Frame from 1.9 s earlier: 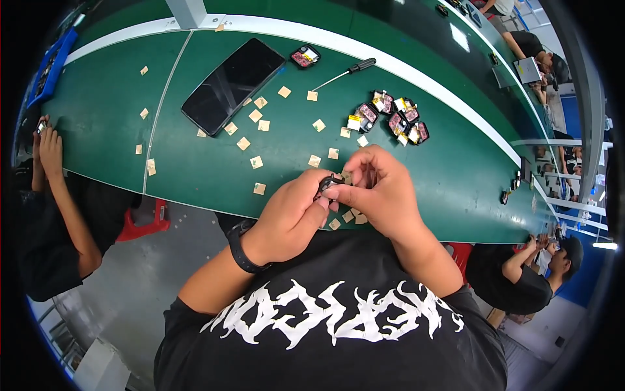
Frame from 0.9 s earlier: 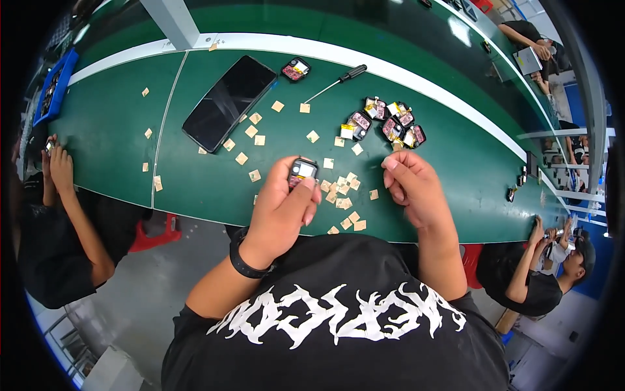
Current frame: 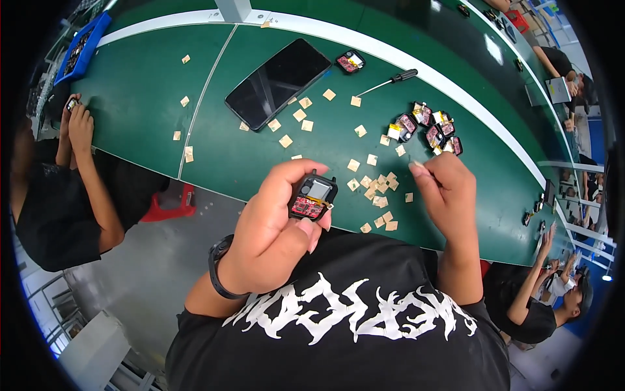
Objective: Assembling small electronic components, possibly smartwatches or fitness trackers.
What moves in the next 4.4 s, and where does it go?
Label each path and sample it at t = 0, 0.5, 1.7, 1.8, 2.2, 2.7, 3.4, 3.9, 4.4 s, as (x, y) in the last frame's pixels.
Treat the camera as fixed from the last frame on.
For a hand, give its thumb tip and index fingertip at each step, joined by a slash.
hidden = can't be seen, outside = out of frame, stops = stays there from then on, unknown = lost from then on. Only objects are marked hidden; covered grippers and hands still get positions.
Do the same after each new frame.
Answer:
black smartwatch case with red circuit board: (313, 196) (324, 207) (358, 229) (357, 229) (357, 231) (356, 230) (355, 233) (356, 237) (357, 230)
metal tweezers: hidden (417, 212) (372, 242) (372, 243) (370, 245) (369, 245) (366, 245) (364, 252) (367, 242)
left hand: (305, 223)/(318, 168) (315, 227)/(326, 178) (332, 225)/(364, 208) (330, 229)/(363, 212) (332, 231)/(366, 215) (333, 229)/(365, 217) (334, 231)/(360, 218) (339, 236)/(365, 221) (337, 233)/(368, 209)
right hand: (415, 169)/(425, 171) (389, 222)/(411, 211) (394, 246)/(397, 241) (393, 248)/(395, 241) (390, 246)/(396, 242) (391, 251)/(394, 242) (384, 258)/(384, 246) (386, 261)/(385, 251) (389, 258)/(390, 245)

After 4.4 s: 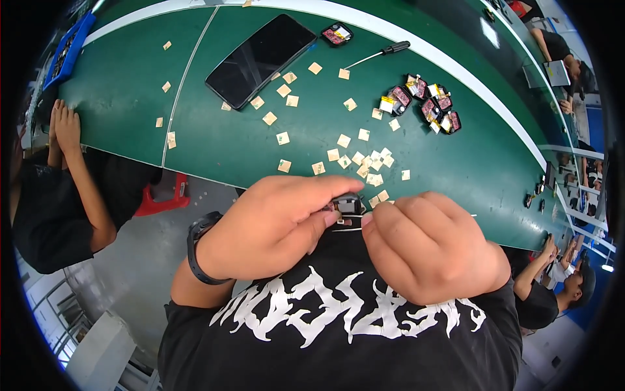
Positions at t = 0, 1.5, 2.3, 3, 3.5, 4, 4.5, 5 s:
black smartwatch case with red circuit board: (347, 208) (138, 115) (161, 88) hidden hidden hidden hidden hidden
black smartwatch case with red circuit board: (431, 110) (431, 110) (400, 151) (376, 160) (374, 160) (365, 163) stops
metal tweezers: (360, 223) hidden hidden (398, 178) (385, 167) stops
left hand: (326, 214)/(360, 186) (136, 119)/(137, 110) (349, 167)/(354, 145) (360, 169)/(364, 143) (360, 166)/(364, 150) (350, 163)/(355, 150) (353, 163)/(357, 148) (355, 167)/(357, 153)
right hand: (386, 241)/(386, 225) (418, 139)/(438, 118) (395, 174)/(404, 163) (391, 181)/(388, 182) (378, 173)/(376, 185) (378, 175)/(381, 180) (377, 181)/(383, 175) (369, 177)/(376, 177)

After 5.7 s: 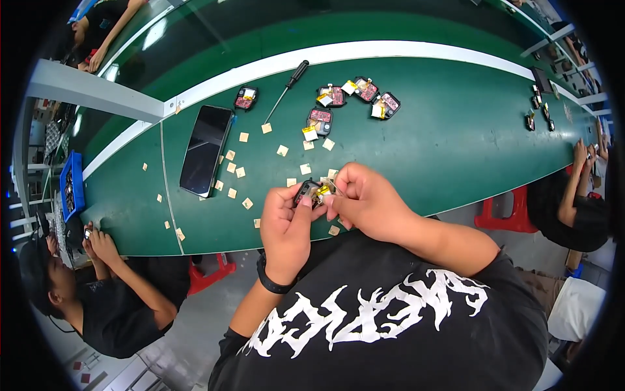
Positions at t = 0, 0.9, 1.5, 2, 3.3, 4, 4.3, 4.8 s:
metal tweezers: (338, 191) hidden hidden hidden hidden hidden (508, 261) (518, 303)
left hand: (307, 199)/(304, 188) (310, 198)/(305, 187) (308, 201)/(302, 185) (306, 209)/(300, 189) (301, 209)/(303, 178) (309, 206)/(315, 174) stops
right hand: (327, 199)/(340, 195) (324, 197)/(327, 194) (316, 196)/(320, 198) (313, 198)/(328, 186) (358, 158)/(367, 164) (370, 216)/(356, 200) (523, 363)/(522, 345) (507, 389)/(510, 373)

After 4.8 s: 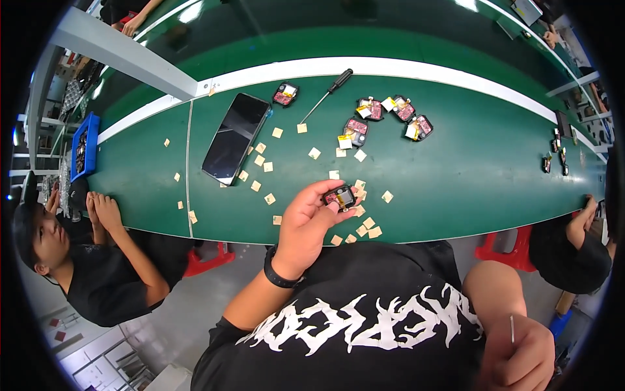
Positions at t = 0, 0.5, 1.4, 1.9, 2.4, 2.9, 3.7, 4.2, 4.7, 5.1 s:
black smartwatch case with red circuit board: (338, 198) (341, 200) (366, 221) (366, 222) (365, 222) (367, 227) (365, 229) (364, 228) (349, 223) (343, 218)
metal tweezers: (513, 330) (423, 238) (384, 236) (384, 238) (380, 237) (378, 244) (375, 247) (375, 245) (389, 227) (387, 239)
left hand: (332, 206)/(341, 181) (332, 208)/(341, 179) (353, 225)/(369, 196) (353, 225)/(370, 198) (350, 224)/(367, 198) (351, 226)/(373, 203) (352, 226)/(370, 207) (349, 226)/(371, 205) (348, 229)/(358, 204) (337, 225)/(344, 193)
right hand: outside (432, 250)/(435, 236) (404, 242)/(400, 230) (400, 244)/(398, 233) (397, 243)/(397, 233) (395, 252)/(392, 241) (393, 254)/(389, 243) (394, 253)/(390, 242) (405, 241)/(402, 226) (397, 243)/(394, 233)

